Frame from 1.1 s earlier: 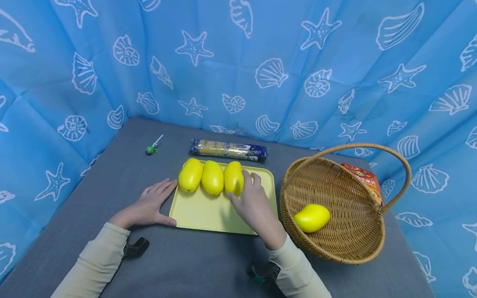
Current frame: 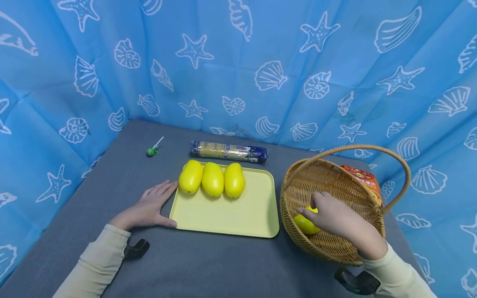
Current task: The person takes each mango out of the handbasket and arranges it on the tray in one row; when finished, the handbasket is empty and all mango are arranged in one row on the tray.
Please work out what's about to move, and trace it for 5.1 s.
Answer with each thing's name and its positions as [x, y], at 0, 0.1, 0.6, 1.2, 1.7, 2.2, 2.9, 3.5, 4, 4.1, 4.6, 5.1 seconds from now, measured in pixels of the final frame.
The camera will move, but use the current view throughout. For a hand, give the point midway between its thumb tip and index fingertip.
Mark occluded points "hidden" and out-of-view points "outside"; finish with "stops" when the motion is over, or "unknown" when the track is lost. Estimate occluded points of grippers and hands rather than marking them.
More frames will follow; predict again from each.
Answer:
yellow mango: [309, 221] [309, 221] [312, 220] [315, 222] [316, 222] [318, 225] [318, 224] [318, 223] [322, 221] [322, 219] [323, 211] [312, 209]
right hand: [310, 212] [311, 211] [315, 212] [316, 214] [318, 212] [327, 215] [327, 221] [325, 221] [327, 216] [327, 215] [329, 212] [322, 210]

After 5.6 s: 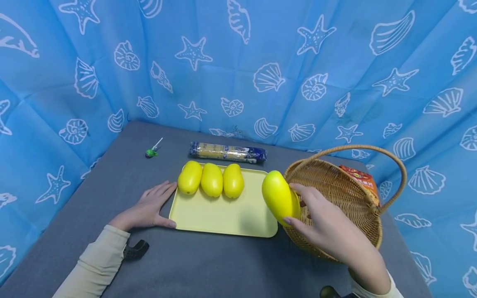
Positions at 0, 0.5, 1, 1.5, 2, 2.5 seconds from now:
yellow mango: [281, 199] [259, 182] [252, 175] [255, 178] [255, 182] hidden
right hand: [291, 203] [269, 188] [260, 181] [262, 180] [261, 185] unknown

